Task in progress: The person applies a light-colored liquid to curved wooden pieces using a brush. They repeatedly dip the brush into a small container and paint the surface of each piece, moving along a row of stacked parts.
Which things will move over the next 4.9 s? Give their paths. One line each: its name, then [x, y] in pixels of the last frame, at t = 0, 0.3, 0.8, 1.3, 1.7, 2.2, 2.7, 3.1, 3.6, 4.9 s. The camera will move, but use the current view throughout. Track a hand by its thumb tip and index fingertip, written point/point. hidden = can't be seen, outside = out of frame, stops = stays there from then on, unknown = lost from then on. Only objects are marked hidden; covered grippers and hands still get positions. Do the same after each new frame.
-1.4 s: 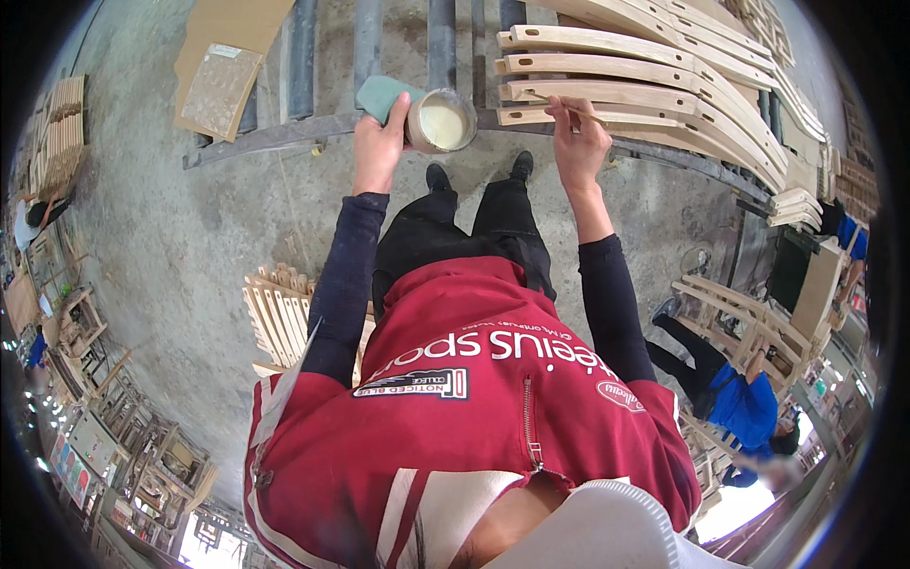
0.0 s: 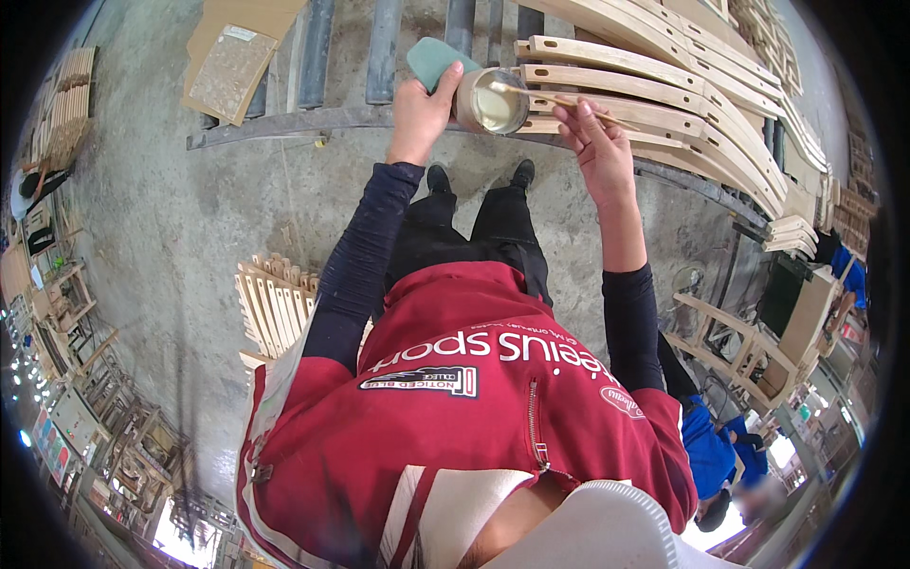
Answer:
small clear cup with teal grip: [492, 101] [474, 104] [462, 108] [461, 109] [455, 110] [450, 110] [453, 94] [492, 73] [509, 67] [481, 66]
thin wooden brush: [545, 95] [597, 88] [589, 85] [591, 85] [590, 86] [570, 76] [577, 80] [553, 92] [568, 79] [604, 64]
left hand: [457, 64]/[462, 82] [440, 73]/[446, 86] [427, 77]/[434, 91] [426, 77]/[433, 95] [420, 82]/[426, 94] [412, 80]/[422, 95] [417, 64]/[423, 85] [457, 37]/[455, 57] [475, 26]/[478, 46] [451, 33]/[454, 50]
right hand: [593, 103]/[581, 104] [614, 85]/[610, 86] [601, 79]/[598, 82] [605, 77]/[603, 81] [600, 78]/[600, 83] [572, 74]/[577, 75] [585, 80]/[587, 79] [579, 92]/[575, 91] [605, 77]/[596, 77] [615, 59]/[613, 64]

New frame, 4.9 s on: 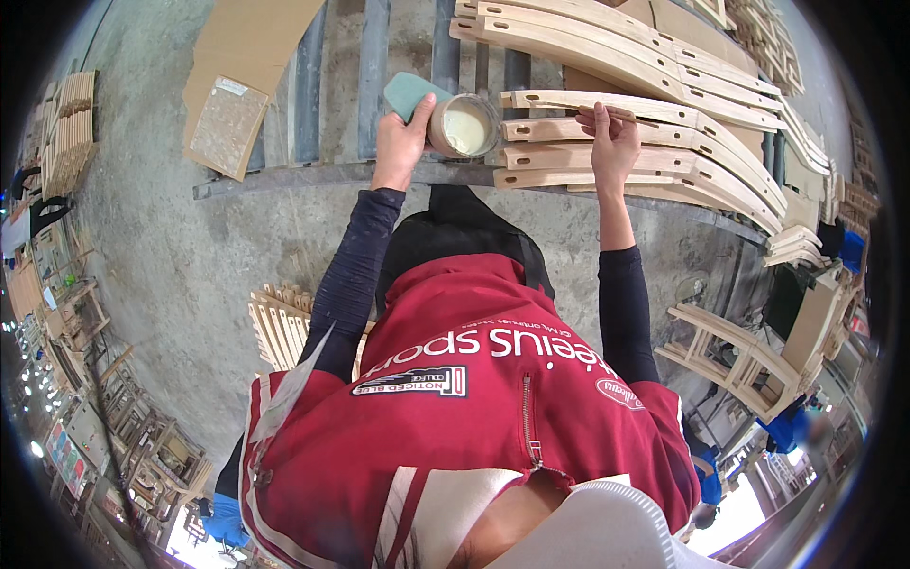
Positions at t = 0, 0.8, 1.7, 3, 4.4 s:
small clear cup with teal grip: [464, 127] [446, 125] [456, 90] [453, 69] [430, 85]
thin wooden brush: [589, 110] [569, 99] [590, 100] [561, 32] [544, 25]
left hand: [431, 95]/[437, 109] [411, 97]/[420, 109] [422, 58]/[428, 76] [421, 38]/[429, 59] [397, 57]/[406, 75]
right hand: [600, 104]/[599, 108] [572, 95]/[577, 99] [591, 99]/[590, 94] [583, 28]/[580, 32] [554, 19]/[558, 24]

